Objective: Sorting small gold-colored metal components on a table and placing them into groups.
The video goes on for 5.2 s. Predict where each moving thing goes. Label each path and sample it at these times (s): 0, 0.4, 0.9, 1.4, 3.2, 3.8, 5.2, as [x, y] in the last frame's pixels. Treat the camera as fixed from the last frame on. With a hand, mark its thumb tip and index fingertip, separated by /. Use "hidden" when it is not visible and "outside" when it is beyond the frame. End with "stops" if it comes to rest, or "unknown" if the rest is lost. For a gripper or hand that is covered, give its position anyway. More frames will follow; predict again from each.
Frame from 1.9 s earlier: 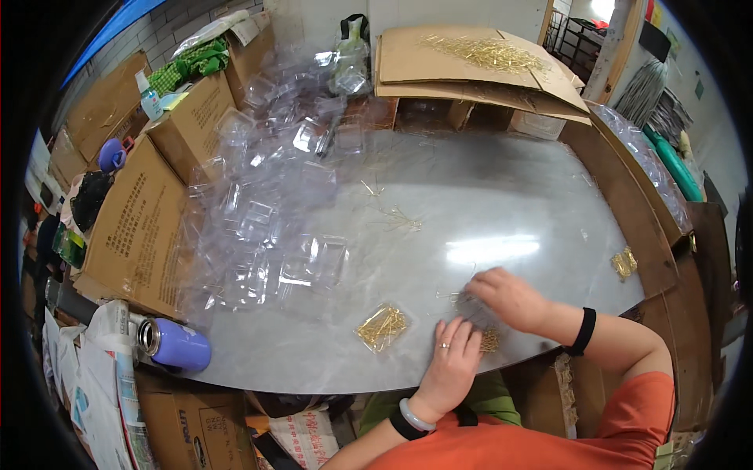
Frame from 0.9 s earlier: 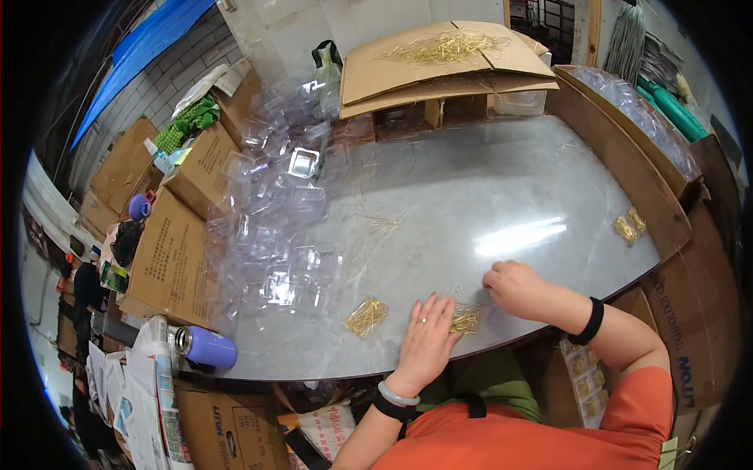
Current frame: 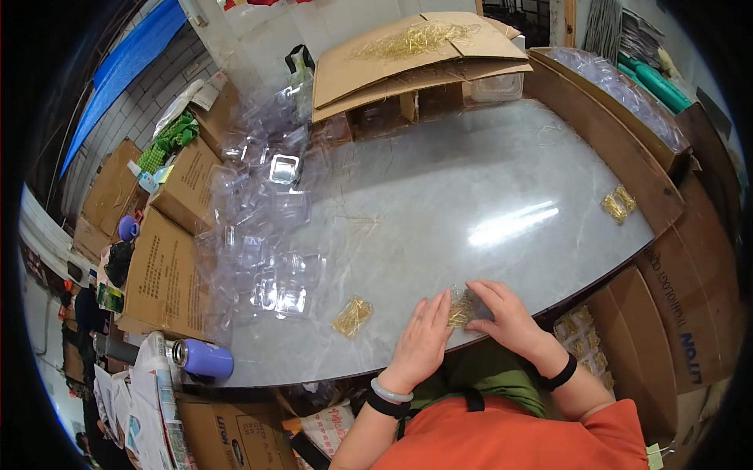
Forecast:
bunch of gold pins: [460, 309] [459, 309] [458, 308] [454, 310] hidden [429, 322] [457, 318]
left hand: [448, 329]/[447, 290] [448, 328]/[445, 291] [456, 320]/[445, 287] [437, 324]/[445, 292] [419, 328]/[410, 292] [424, 338]/[414, 314] [449, 333]/[450, 297]
right hand: [471, 326]/[470, 282] [489, 318]/[490, 300] [483, 312]/[487, 305] [485, 316]/[487, 307] [428, 340]/[419, 294] [445, 337]/[432, 306] [455, 341]/[460, 289]

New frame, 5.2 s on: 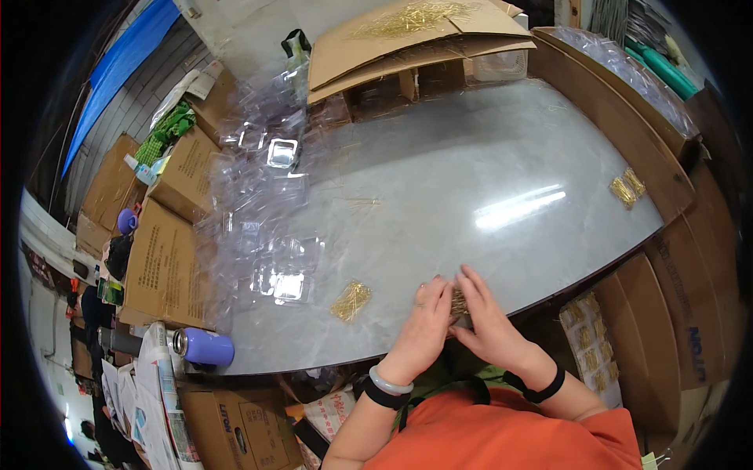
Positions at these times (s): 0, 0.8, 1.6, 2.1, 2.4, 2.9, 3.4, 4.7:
clear plastic tray of gold pins: [351, 301] [351, 301] [351, 301] [351, 301] [351, 301] [351, 310] [418, 368] [437, 303]
bunch of gold pins: [458, 303] [452, 300] hidden hidden [436, 305] [428, 312] [423, 329] hidden
left hand: [450, 319]/[451, 282] [443, 316]/[437, 281] [453, 300]/[439, 271] [461, 293]/[452, 268] [368, 335]/[367, 327] [336, 319]/[341, 323] [400, 366]/[405, 373] [445, 324]/[424, 291]
right hand: [456, 327]/[461, 273] [468, 316]/[456, 280] [459, 290]/[447, 272] [463, 289]/[452, 273] [460, 306]/[444, 295] [455, 314]/[439, 301] [447, 331]/[429, 318] [456, 332]/[455, 291]

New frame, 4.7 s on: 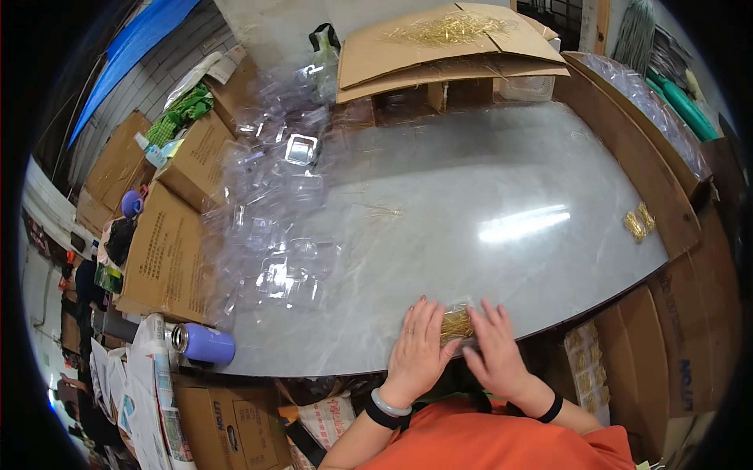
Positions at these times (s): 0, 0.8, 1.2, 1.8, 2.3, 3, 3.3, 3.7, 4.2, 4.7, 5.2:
clear plastic tray of gold pins: [455, 322] [455, 324] [455, 322] [443, 326] [436, 327] [451, 334] [439, 336] [565, 264] [611, 233] [621, 240] [621, 240]
left hand: [456, 341]/[440, 307] [449, 340]/[438, 310] [447, 338]/[439, 312] [449, 343]/[411, 301] [446, 352]/[415, 299] [449, 353]/[442, 312] [453, 363]/[428, 305] [445, 355]/[414, 303] [444, 353]/[431, 315] [407, 341]/[385, 310] [382, 340]/[363, 319]
right hand: [466, 350]/[472, 311] [479, 332]/[486, 321] [469, 329]/[472, 316] [437, 342]/[457, 293] [432, 339]/[440, 304] [453, 353]/[450, 312] [455, 343]/[443, 316] [566, 285]/[575, 259] [606, 248]/[618, 232] [546, 225]/[557, 195] [365, 161]/[365, 151]

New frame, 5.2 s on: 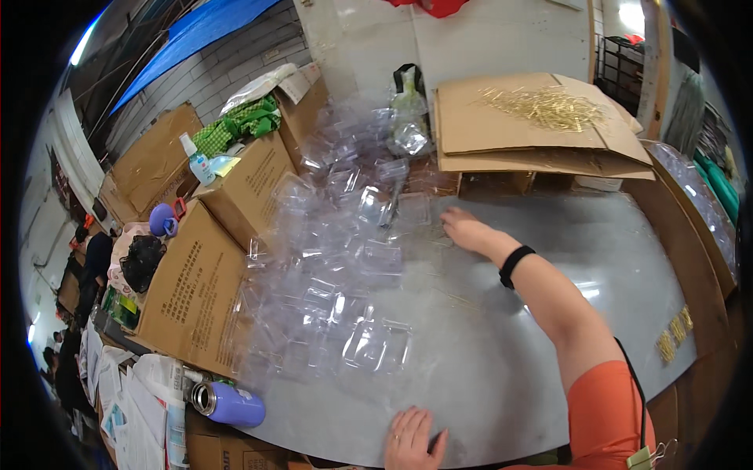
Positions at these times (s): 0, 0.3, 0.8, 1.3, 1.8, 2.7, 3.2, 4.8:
bunch of gold pins: hidden hidden [454, 330] [449, 339] [448, 364] [484, 403] [489, 416] [481, 423]
left hand: [440, 432]/[427, 412] [446, 434]/[433, 416] [444, 436]/[432, 420] [446, 434]/[433, 418] [444, 435]/[424, 411] [481, 443]/[452, 388] [489, 433]/[481, 393] [457, 439]/[448, 415]
right hand: [441, 233]/[439, 220] [435, 275]/[431, 251] [480, 219]/[485, 206] [475, 347]/[470, 312] [445, 347]/[431, 310] [504, 436]/[513, 385] [494, 426]/[495, 396] [500, 433]/[498, 417]

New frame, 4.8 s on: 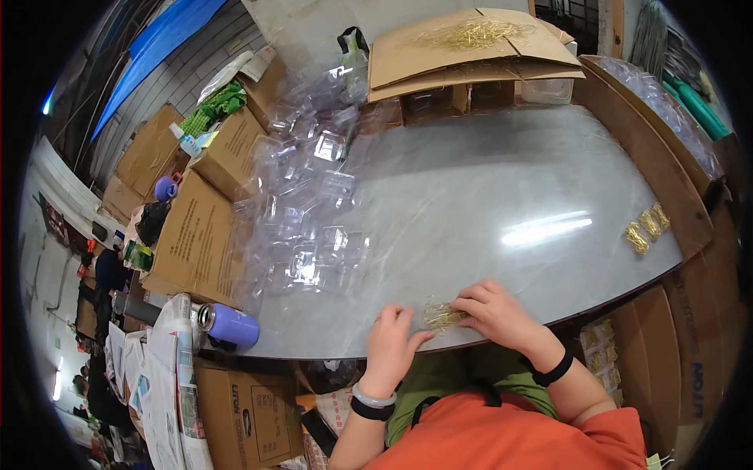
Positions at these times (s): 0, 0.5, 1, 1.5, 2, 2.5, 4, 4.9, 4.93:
bunch of gold pins: [442, 315] [455, 312] [459, 311] [462, 310] [458, 311] [437, 317] [456, 314] stops
left hand: [424, 334]/[411, 310] [436, 337]/[435, 294] [453, 329]/[447, 296] [454, 331]/[448, 293] [453, 328]/[449, 293] [440, 335]/[425, 278] [448, 335]/[443, 300] stops
right hand: [463, 324]/[455, 306] [468, 322]/[472, 283] [467, 336]/[456, 288] [493, 319]/[489, 310] [473, 336]/[472, 294] [452, 335]/[443, 300] [460, 330]/[459, 290] [467, 332]/[460, 301] [466, 332]/[460, 301]

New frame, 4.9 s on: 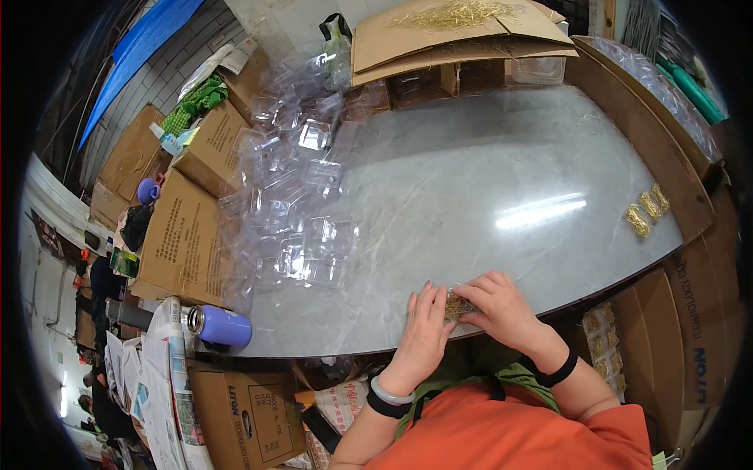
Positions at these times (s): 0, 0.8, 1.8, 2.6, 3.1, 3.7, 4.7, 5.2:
bunch of gold pins: [455, 307] [455, 312] [435, 305] [438, 305] [441, 301] [442, 303] [437, 371] [448, 329]
clear plastic blister tray: hidden hidden hidden hidden hidden [331, 259] [438, 373] [449, 325]
left hand: [451, 324]/[442, 287] [442, 327]/[442, 288] [437, 320]/[418, 276] [436, 327]/[433, 297] [318, 263]/[306, 258] [321, 242]/[312, 246] [419, 354]/[440, 347] [431, 307]/[441, 301]
right hand: [464, 322]/[457, 290] [457, 328]/[458, 299] [449, 319]/[439, 296] [449, 321]/[440, 292] [468, 306]/[449, 290] [468, 306]/[450, 290] [461, 366]/[438, 357] [461, 324]/[445, 317]

